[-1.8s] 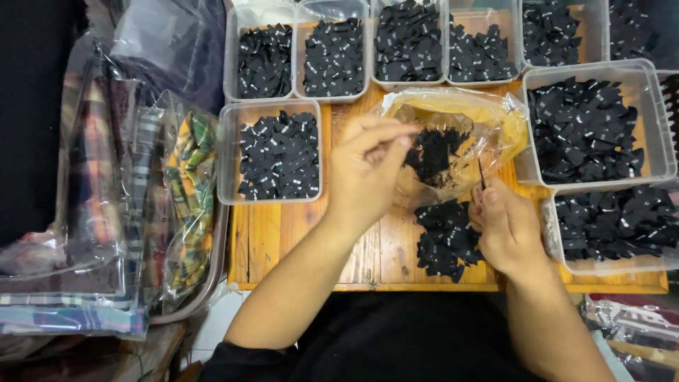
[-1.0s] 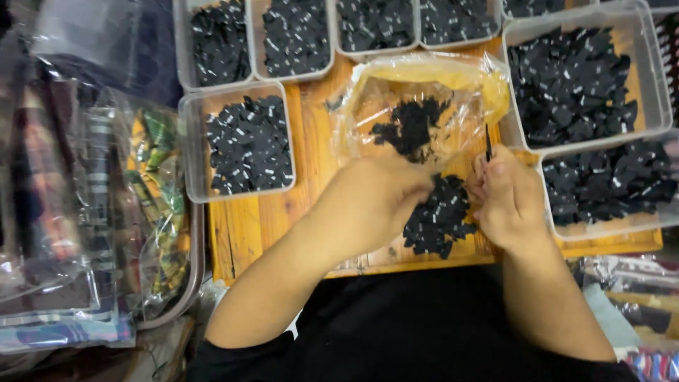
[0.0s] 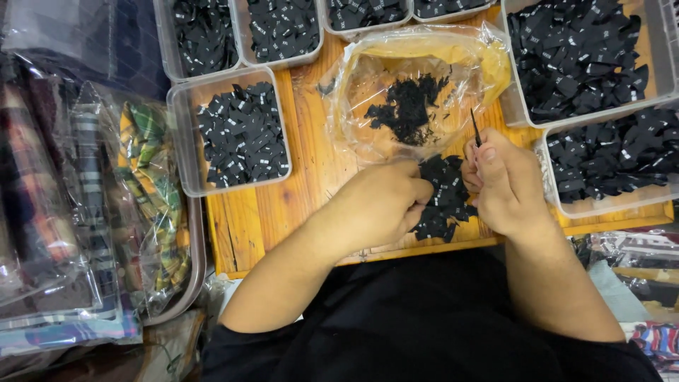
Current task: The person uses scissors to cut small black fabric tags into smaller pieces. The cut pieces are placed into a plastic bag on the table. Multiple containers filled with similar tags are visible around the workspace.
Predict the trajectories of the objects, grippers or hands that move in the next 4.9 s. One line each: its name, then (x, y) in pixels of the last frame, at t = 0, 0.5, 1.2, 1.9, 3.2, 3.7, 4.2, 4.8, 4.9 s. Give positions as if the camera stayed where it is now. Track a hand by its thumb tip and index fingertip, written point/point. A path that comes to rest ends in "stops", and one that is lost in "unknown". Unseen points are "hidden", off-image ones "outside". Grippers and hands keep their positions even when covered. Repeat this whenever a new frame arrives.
pink-handled thread snips: (477, 141) (475, 142) (483, 173) (460, 177) (447, 176) (439, 171) (427, 158) (416, 147) (413, 144)
small black fabric tag: hidden (411, 191) (436, 184) (436, 161) (436, 162) (428, 160) (413, 147) (403, 136) (402, 135)
left hand: (421, 210)/(419, 207) (424, 205)/(424, 197) (427, 196)/(434, 175) (427, 159)/(433, 151) (429, 163)/(434, 161) (423, 162)/(427, 153) (409, 147)/(414, 144) (396, 137)/(403, 138) (397, 135)/(403, 136)
right hand: (488, 143)/(467, 172) (487, 144)/(464, 173) (449, 185)/(447, 177) (471, 180)/(443, 190) (459, 178)/(443, 190) (453, 172)/(440, 183) (436, 161)/(429, 173) (425, 151)/(424, 173) (423, 149)/(423, 173)

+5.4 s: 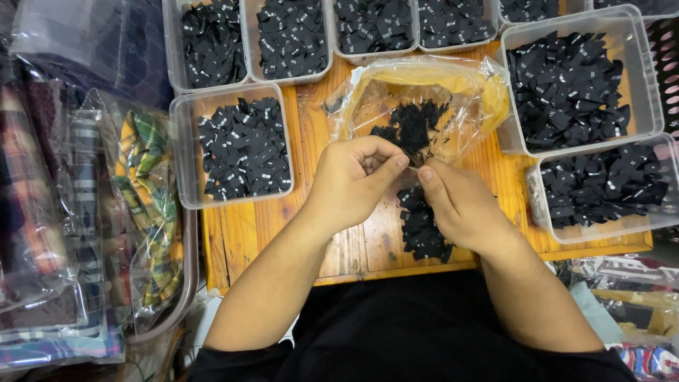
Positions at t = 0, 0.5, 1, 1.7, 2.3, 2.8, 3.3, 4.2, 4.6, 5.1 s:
pink-handled thread snips: (417, 168) (441, 163) (446, 162) (437, 169) (428, 174) stops
left hand: (405, 159)/(411, 163) (402, 153)/(408, 137) (404, 154)/(403, 144) (410, 161)/(407, 148) (414, 163)/(410, 152) (414, 164)/(402, 133) (416, 164)/(400, 132) (416, 165)/(402, 139) stops
right hand: (429, 163)/(430, 198) (453, 164)/(440, 199) (459, 167)/(441, 196) (451, 172)/(434, 199) (439, 176)/(426, 190) stops

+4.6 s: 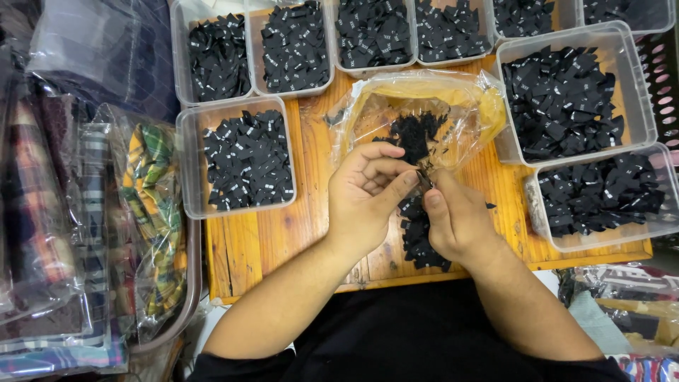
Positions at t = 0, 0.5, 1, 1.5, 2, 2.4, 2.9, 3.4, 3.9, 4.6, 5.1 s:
pink-handled thread snips: (426, 184) (425, 181) (423, 179) (419, 179) (429, 175) (447, 171) (462, 163) (468, 165) (488, 162) (485, 161) (472, 194)
small black fabric tag: (419, 171) (417, 170) (415, 168) (411, 166) (408, 163) (400, 154) (385, 117) hidden hidden hidden hidden
left hand: (413, 173)/(401, 152) (410, 171)/(399, 150) (408, 173)/(398, 152) (407, 170)/(396, 149) (404, 166)/(396, 147) (385, 163)/(393, 141) (375, 124)/(375, 111) (347, 53)/(354, 38) (412, 146)/(408, 131) (402, 224)/(401, 229) (419, 214)/(417, 209)
right hand: (437, 183)/(426, 197) (435, 186)/(424, 199) (431, 186)/(425, 197) (427, 183)/(424, 202) (441, 174)/(433, 210) (459, 171)/(449, 208) (472, 166)/(457, 203) (482, 168)/(460, 201) (506, 163)/(474, 186) (497, 159)/(476, 184) (439, 208)/(441, 197)

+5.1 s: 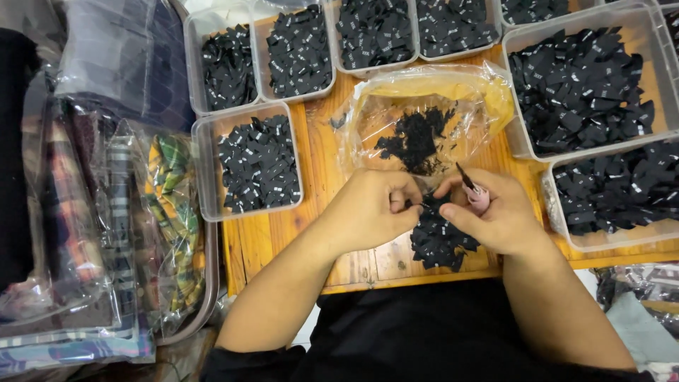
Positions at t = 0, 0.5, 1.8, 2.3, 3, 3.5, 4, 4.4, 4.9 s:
pink-handled thread snips: (473, 191) (473, 181) (435, 185) (433, 184) (431, 183) (429, 181) (445, 173) (454, 174) (451, 176)
small black fabric tag: (426, 201) (430, 180) (421, 176) (419, 175) (418, 173) (418, 172) (415, 164) (410, 183) (411, 168)
left hand: (417, 213)/(416, 208) (425, 193)/(430, 165) (415, 176)/(417, 170) (414, 174)/(416, 173) (413, 173)/(417, 172) (412, 174)/(417, 173) (408, 166)/(416, 157) (399, 178)/(420, 178) (408, 171)/(415, 154)
right hand: (440, 206)/(442, 195) (439, 180)/(438, 176) (444, 190)/(436, 197) (444, 189)/(436, 201) (441, 188)/(438, 198) (441, 187)/(436, 197) (458, 178)/(451, 200) (469, 175)/(454, 202) (464, 179)/(451, 206)

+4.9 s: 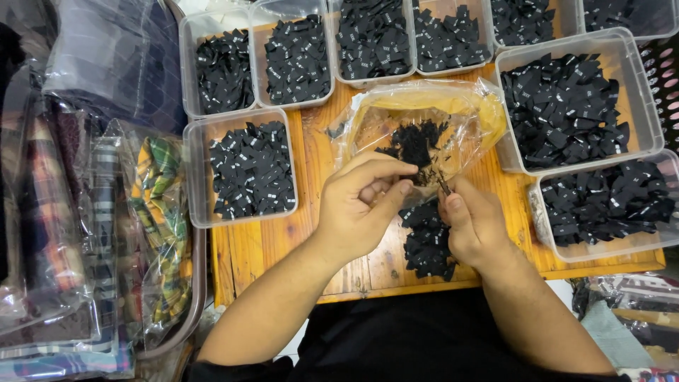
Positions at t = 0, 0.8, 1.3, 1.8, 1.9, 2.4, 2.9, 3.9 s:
pink-handled thread snips: (446, 188) (434, 193) (431, 194) (427, 200) (427, 201) (423, 201) stops
small black fabric tag: (411, 179) (409, 173) (416, 183) (416, 192) (415, 192) (410, 195) stops
left hand: (408, 182)/(415, 166) (402, 177)/(409, 166) (407, 179)/(415, 178) (409, 189)/(418, 192) (411, 190)/(417, 194) (410, 190)/(415, 199) stops
right hand: (459, 191)/(445, 217) (439, 203)/(435, 205) (438, 203)/(437, 202) (437, 207)/(434, 205) (436, 207)/(433, 206) (435, 208)/(432, 211) (436, 201)/(432, 211) (432, 207)/(429, 211)

